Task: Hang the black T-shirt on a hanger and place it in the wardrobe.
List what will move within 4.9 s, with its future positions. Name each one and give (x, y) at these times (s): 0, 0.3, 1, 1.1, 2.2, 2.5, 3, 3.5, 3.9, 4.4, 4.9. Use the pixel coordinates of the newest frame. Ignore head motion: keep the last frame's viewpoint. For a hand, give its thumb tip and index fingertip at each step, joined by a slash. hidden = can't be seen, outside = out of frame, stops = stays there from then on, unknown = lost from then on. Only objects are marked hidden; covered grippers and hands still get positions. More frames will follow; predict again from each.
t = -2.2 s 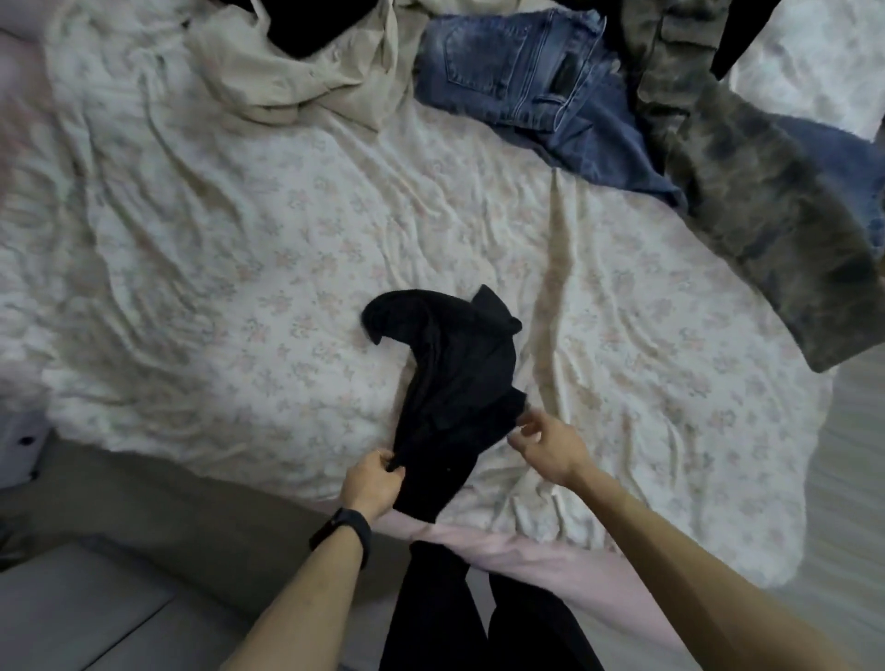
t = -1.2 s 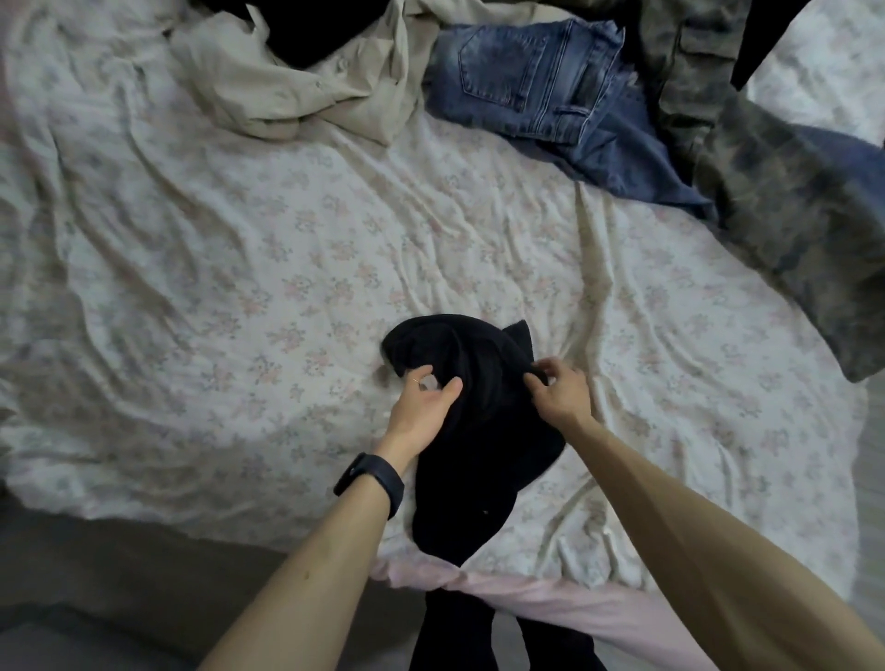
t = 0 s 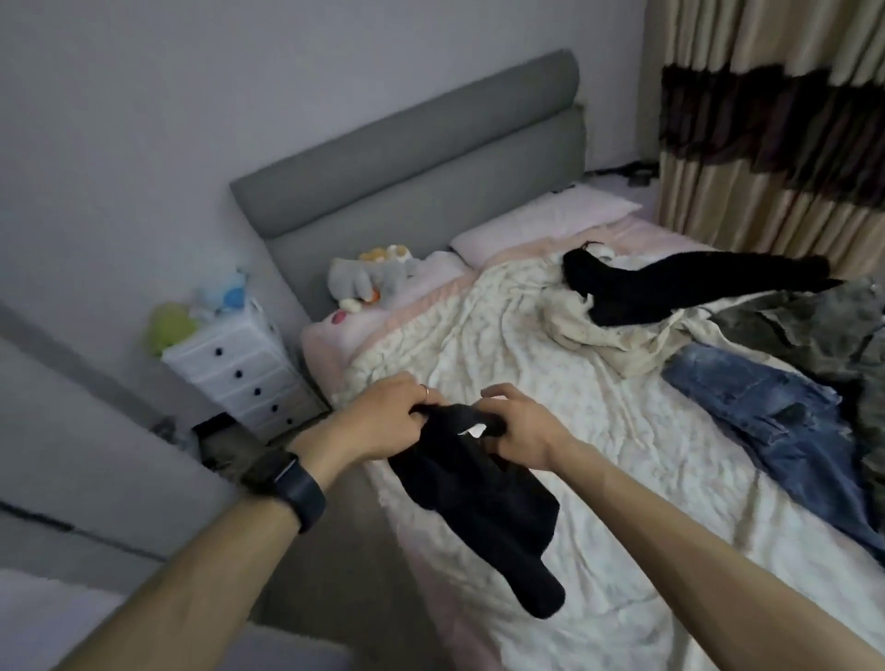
black T-shirt: (481, 495) (331, 513) outside outside outside outside outside hidden hidden hidden hidden
left hand: (418, 412)/(449, 404) (214, 486)/(249, 461) outside outside outside unknown
right hand: (481, 444)/(465, 409) (402, 423)/(395, 416) (140, 665)/outside outside outside outside unknown

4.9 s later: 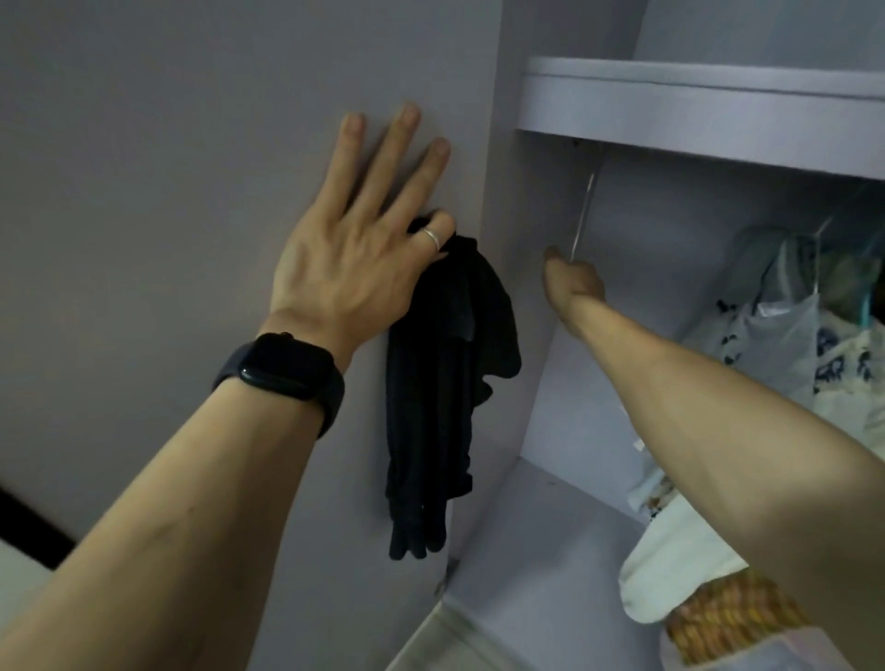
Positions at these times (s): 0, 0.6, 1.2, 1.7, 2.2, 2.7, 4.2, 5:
black T-shirt: (440, 380) (452, 387) (630, 638) (682, 667) (672, 637) (711, 642) (832, 537) (650, 460)
white wire hanger: (581, 228) (677, 274) (798, 420) (857, 502) outside (845, 622) (865, 343) (770, 377)
left hand: (432, 233)/(417, 211) (430, 235)/(421, 225) (655, 514)/(627, 495) (695, 542)/(679, 514) (694, 514)/(668, 489) (690, 506)/(669, 476) (845, 159)/(838, 219) (572, 153)/(555, 171)
right hand: (552, 252)/(562, 271) (700, 327)/(678, 381) outside outside outside (774, 562)/(766, 567) outside (772, 365)/(850, 414)

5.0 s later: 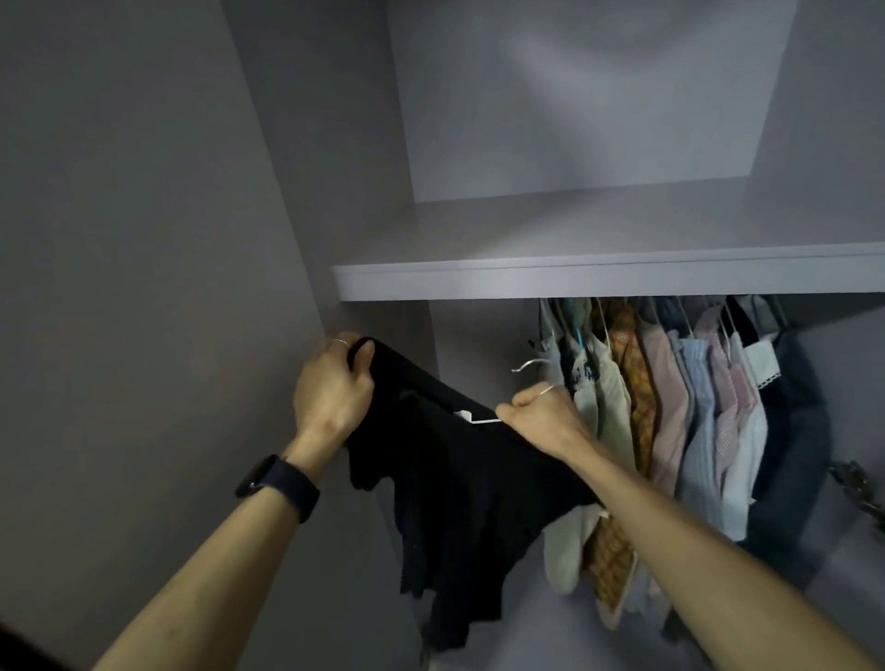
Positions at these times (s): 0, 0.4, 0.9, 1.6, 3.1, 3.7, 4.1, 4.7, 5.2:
black T-shirt: (456, 484) (546, 459) (510, 518) (482, 494) (524, 548) (528, 543) (521, 564) (516, 543) (538, 523)
white wire hanger: (495, 419) (513, 382) (505, 418) (468, 430) (531, 480) (541, 489) (526, 481) (506, 458) (509, 405)
left hand: (363, 343)/(362, 346) (492, 391)/(494, 361) (518, 387)/(497, 406) (483, 395)/(475, 417) (475, 467)/(472, 450) (442, 470)/(445, 462) (522, 475)/(520, 455) (510, 430)/(509, 435) (418, 398)/(414, 365)
right hand: (506, 407)/(536, 423) (497, 346)/(507, 374) (559, 409)/(564, 441) (613, 451)/(611, 435) (518, 433)/(539, 476) (529, 444)/(562, 479) (513, 441)/(527, 446) (572, 481)/(571, 479) (543, 428)/(561, 441)

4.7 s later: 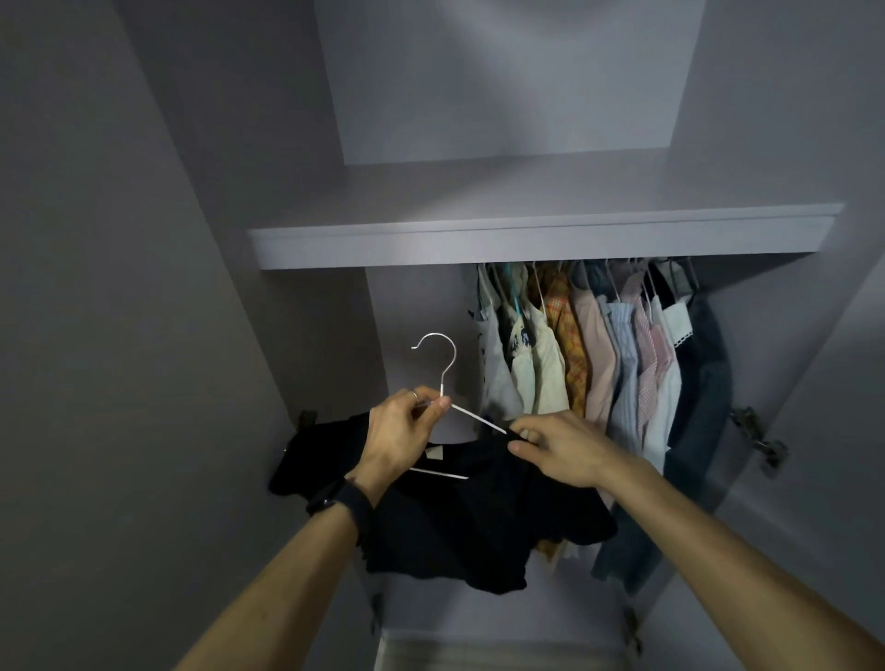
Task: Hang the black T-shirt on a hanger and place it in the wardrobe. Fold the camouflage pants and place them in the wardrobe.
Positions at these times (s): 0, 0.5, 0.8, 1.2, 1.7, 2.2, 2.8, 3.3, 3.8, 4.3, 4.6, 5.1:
black T-shirt: (456, 509) (477, 488) (465, 442) (432, 435) (430, 364) (455, 372) (440, 355) (440, 355) (440, 355) hidden hidden hidden
white wire hanger: (442, 426) (444, 372) (425, 344) (413, 354) (434, 299) (438, 302) (439, 287) (439, 287) hidden hidden hidden hidden
left hand: (448, 399)/(448, 404) (353, 372)/(348, 337) (294, 369)/(285, 328) (289, 378)/(282, 335) (292, 377)/(285, 337) (292, 377)/(284, 335) (335, 447)/(323, 403) (379, 552)/(365, 514) outside outside unknown
right hand: (509, 445)/(509, 443) (481, 394)/(499, 407) (457, 365)/(473, 376) (439, 368)/(447, 373) (441, 308)/(454, 305) (448, 329)/(466, 324) (448, 427)/(452, 419) (461, 513)/(452, 503) (292, 628)/(288, 637) outside unknown

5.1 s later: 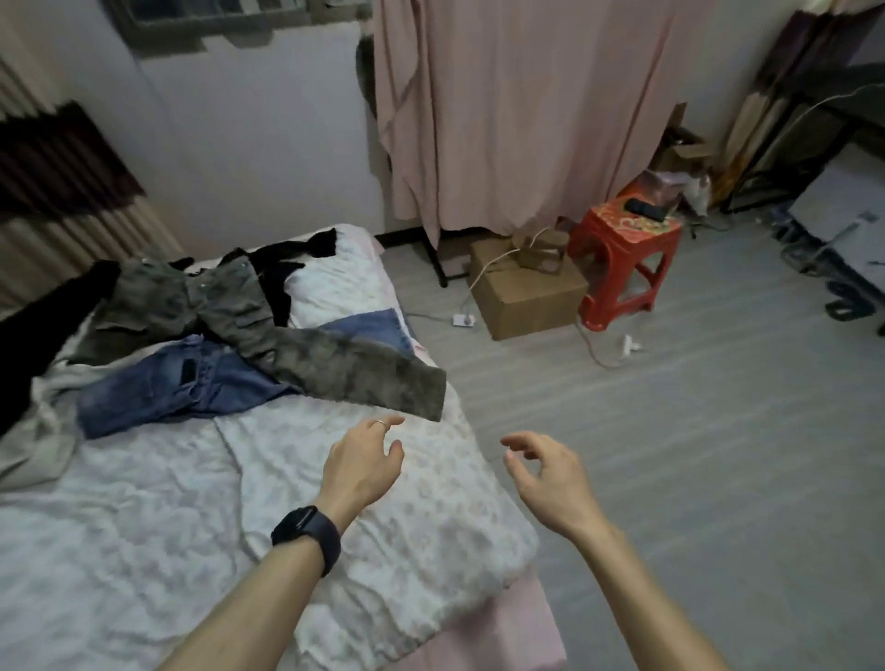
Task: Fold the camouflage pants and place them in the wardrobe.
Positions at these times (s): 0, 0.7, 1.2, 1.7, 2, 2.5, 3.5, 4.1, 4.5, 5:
camouflage cargo pants: (256, 339) (256, 339) (268, 333) (212, 332) (223, 397) (249, 405) (286, 479) (296, 456) (261, 402) (47, 467)
left hand: (397, 438)/(400, 417) (355, 403)/(361, 380) (342, 349)/(349, 345) (331, 410)/(342, 399) (327, 529)/(332, 542) (281, 470)/(253, 455) (264, 474)/(256, 452) (239, 406)/(233, 387) (123, 380)/(114, 378) unknown
right hand: (506, 455)/(501, 447) (412, 469)/(416, 449) (396, 463)/(412, 455) (341, 344)/(362, 341) (331, 471)/(344, 469) (333, 469)/(349, 470) (360, 545)/(379, 538) (334, 399)/(332, 397) (259, 328)/(273, 326) outside

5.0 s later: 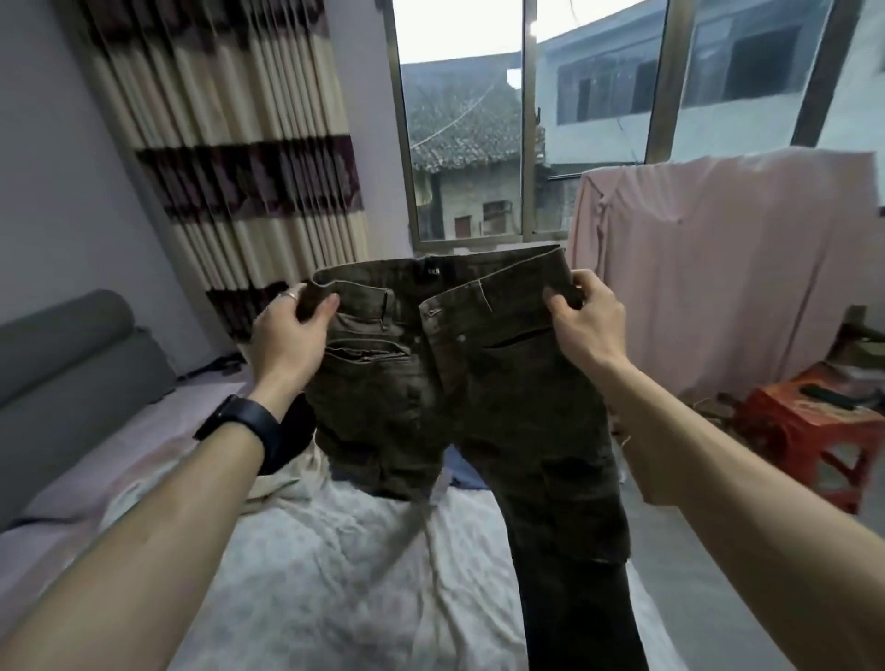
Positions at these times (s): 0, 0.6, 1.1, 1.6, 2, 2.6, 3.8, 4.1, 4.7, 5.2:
camouflage cargo pants: (463, 415) (421, 406) (407, 444) (412, 538) (423, 506) (429, 493) (442, 534) (449, 546) (448, 549) (414, 584)
left hand: (332, 291)/(328, 301) (167, 166)/(169, 184) outside (202, 348)/(193, 360) (326, 380)/(321, 383) (370, 432)/(369, 437) outside outside outside outside
right hand: (551, 287)/(554, 280) (584, 154)/(586, 159) (629, 56)/(621, 82) (554, 330)/(557, 317) (512, 384)/(518, 378) (492, 433)/(491, 435) outside outside outside outside

